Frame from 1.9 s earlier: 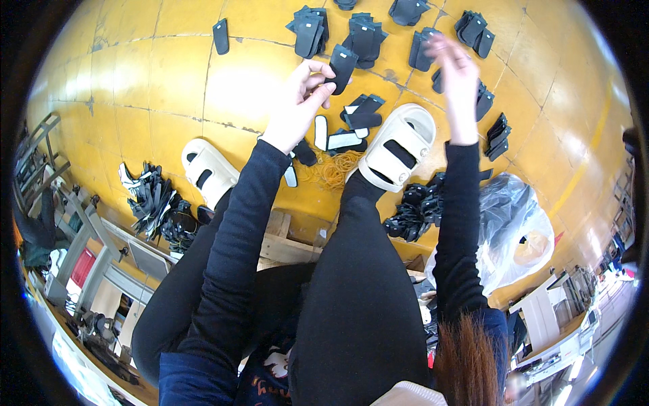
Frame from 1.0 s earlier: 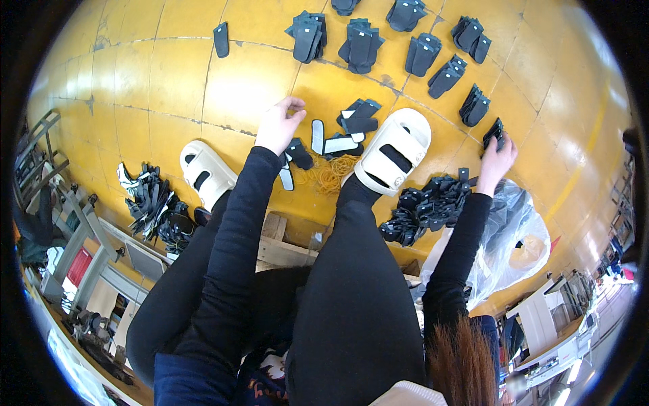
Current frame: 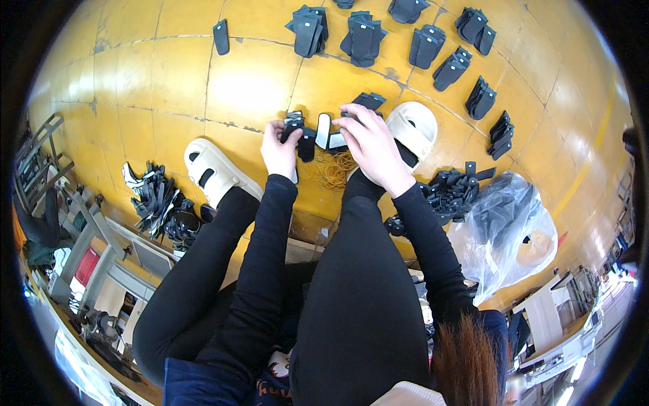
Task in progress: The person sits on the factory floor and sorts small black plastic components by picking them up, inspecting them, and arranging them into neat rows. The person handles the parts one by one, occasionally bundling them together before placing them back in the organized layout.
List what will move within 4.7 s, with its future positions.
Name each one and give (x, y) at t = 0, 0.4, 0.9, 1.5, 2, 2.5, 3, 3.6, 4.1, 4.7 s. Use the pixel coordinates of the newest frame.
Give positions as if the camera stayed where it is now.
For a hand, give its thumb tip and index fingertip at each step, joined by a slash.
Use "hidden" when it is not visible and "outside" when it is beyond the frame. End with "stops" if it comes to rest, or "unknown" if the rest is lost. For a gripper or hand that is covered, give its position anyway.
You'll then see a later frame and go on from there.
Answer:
stack of black and white tabs: (292, 127) (288, 115) (284, 114) (344, 100) (352, 104) (341, 108) (377, 109) (394, 116) (394, 116) (375, 114)
left hand: (298, 130)/(285, 123) (294, 112)/(293, 103) (289, 105)/(290, 89) (335, 96)/(347, 85) (341, 97)/(351, 82) (351, 109)/(343, 74) (377, 125)/(378, 80) (372, 102)/(387, 94) (346, 94)/(344, 81) (350, 116)/(351, 106)
right hand: (347, 133)/(342, 124) (327, 129)/(327, 105) (345, 108)/(347, 97) (343, 110)/(357, 88) (362, 106)/(371, 98) (505, 136)/(509, 134) (423, 123)/(421, 102) (405, 113)/(408, 86) (406, 113)/(410, 90) (388, 118)/(400, 90)

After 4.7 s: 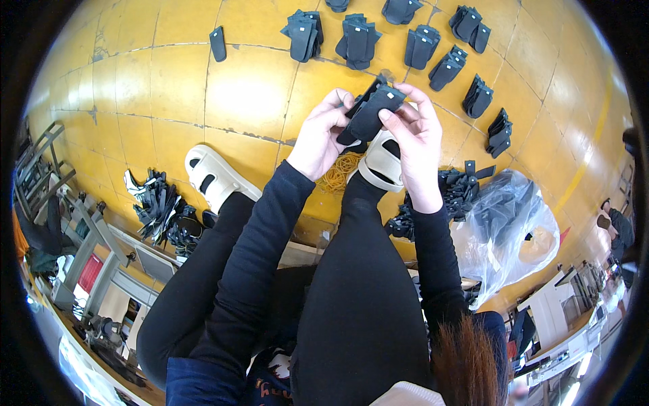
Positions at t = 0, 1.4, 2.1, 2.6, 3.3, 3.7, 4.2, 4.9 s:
stack of black and white tabs: (369, 112) (357, 98) (366, 97) (362, 99) (355, 96) (355, 96) (346, 99) (329, 86)
few black labelled tabs: hidden hidden hidden hidden hidden hidden (364, 112) (365, 40)
left hand: (347, 115)/(348, 105) (350, 91)/(357, 71) (361, 101)/(361, 76) (355, 102)/(358, 79) (341, 92)/(342, 73) (349, 99)/(349, 79) (335, 93)/(331, 76) (331, 88)/(327, 73)
right hand: (385, 115)/(395, 87) (426, 112)/(423, 100) (376, 108)/(383, 99) (372, 113)/(380, 105) (390, 106)/(388, 100) (383, 107)/(383, 106) (374, 110)/(372, 110) (374, 45)/(377, 39)

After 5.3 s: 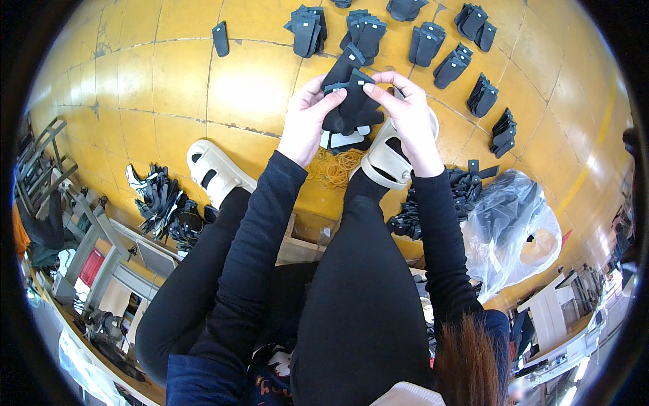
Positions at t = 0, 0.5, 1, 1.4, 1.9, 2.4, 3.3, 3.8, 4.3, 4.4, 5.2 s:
stack of black and white tabs: (346, 91) (345, 101) (343, 96) (348, 103) (349, 108) (339, 105) hidden hidden hidden hidden hidden
black labelled tab: (343, 67) (364, 44) stops
black labelled tab: hidden hidden hidden hidden hidden hidden (514, 92) (452, 100) (468, 111) (475, 113) hidden
black labelled tab: hidden hidden (399, 86) (378, 100) (368, 118) (358, 138) (513, 120) (455, 140) (466, 148) (472, 149) (398, 18)
left hand: (344, 94)/(343, 76) (347, 107)/(344, 81) (345, 101)/(342, 77) (351, 102)/(349, 78) (352, 95)/(356, 74) (328, 80)/(341, 66) (321, 85)/(330, 75) (410, 197)/(418, 193) (406, 190)/(399, 184) stops
right hand: (368, 87)/(368, 78) (377, 36)/(381, 28) (400, 88)/(418, 59) (377, 105)/(384, 71) (362, 109)/(362, 90) (354, 124)/(345, 100) (518, 105)/(519, 94) (455, 127)/(459, 104) (466, 134)/(473, 114) (475, 136)/(481, 118) (409, 24)/(408, 16)

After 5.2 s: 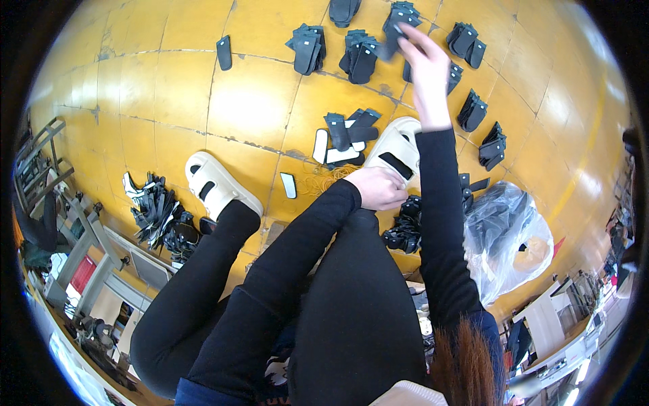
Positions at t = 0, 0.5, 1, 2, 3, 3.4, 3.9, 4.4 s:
single black tab with size label: (224, 53) (224, 53) (224, 53) (318, 73) (360, 108) (410, 113) (485, 68) hidden
black labelled tab: (393, 39) (400, 20) (400, 20) hidden hidden hidden hidden hidden
left hand: (400, 202)/(396, 196) (389, 193)/(394, 188) (278, 111)/(272, 102) (308, 85)/(300, 66) (348, 115)/(344, 103) (361, 121)/(364, 115) (341, 129)/(345, 123) (314, 133)/(319, 125)
right hand: (403, 44)/(403, 35) (389, 43)/(388, 32) (378, 115)/(376, 108) (367, 107)/(360, 94) (373, 115)/(370, 101) (409, 125)/(414, 110) (477, 77)/(487, 71) (447, 93)/(450, 84)

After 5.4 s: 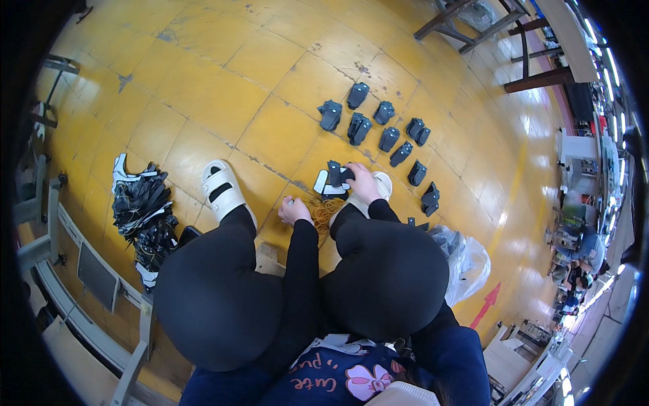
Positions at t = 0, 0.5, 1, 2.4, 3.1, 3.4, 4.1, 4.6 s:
white-faced tab with black edge: (291, 202) (279, 203) (275, 192) (289, 168) (318, 172) (321, 168) (334, 167) (342, 154)
loose bunch of black tabs: (340, 175) hidden hidden (334, 178) (344, 168) (346, 162) (356, 170) (368, 160)
left hand: (295, 200)/(288, 199) (279, 195)/(273, 196) (277, 171)/(278, 168) (291, 169)/(288, 164) (309, 161)/(324, 161) (310, 156)/(330, 159) (339, 165)/(344, 165) (345, 156)/(351, 153)
right hand: (350, 180)/(348, 166) (325, 173)/(322, 169) (321, 186)/(329, 164) (335, 185)/(336, 171) (345, 168)/(349, 152) (344, 162)/(349, 149) (355, 170)/(359, 159) (363, 161)/(370, 151)

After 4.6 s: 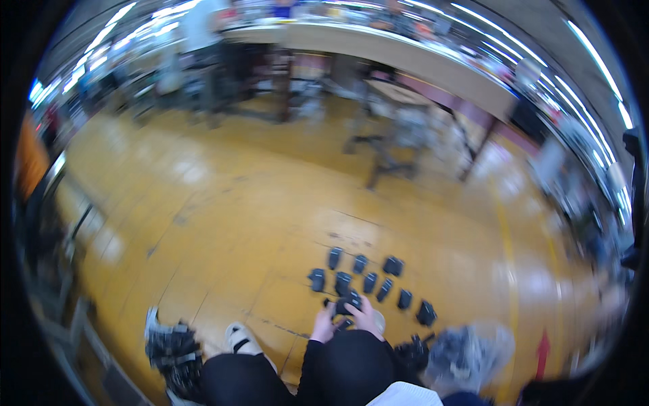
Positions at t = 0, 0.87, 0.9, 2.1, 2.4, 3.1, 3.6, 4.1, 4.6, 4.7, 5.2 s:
white-faced tab with black edge: (328, 303) (289, 295) (289, 295) (315, 300) (317, 301) (314, 296) (322, 292) (313, 290) (331, 295) (325, 294) (326, 306)
loose bunch of black tabs: (349, 302) (327, 300) (327, 301) (366, 297) (359, 300) (347, 310) (349, 305) (358, 297) (348, 308) stops
left hand: (333, 305)/(338, 302) (297, 295)/(301, 295) (296, 295)/(300, 295) (311, 292)/(328, 291) (299, 293)/(328, 295) (321, 292)/(314, 286) (323, 288)/(330, 284) (318, 291)/(316, 291) (335, 305)/(343, 295) (329, 298)/(339, 297) (321, 296)/(335, 301)
right hand: (347, 305)/(351, 296) (327, 304)/(334, 293) (326, 304)/(333, 294) (367, 300)/(369, 291) (361, 304)/(363, 292) (349, 309)/(342, 301) (352, 303)/(348, 302) (365, 298)/(358, 297) (354, 308)/(345, 301) (352, 309)/(346, 303) (351, 314)/(349, 308)

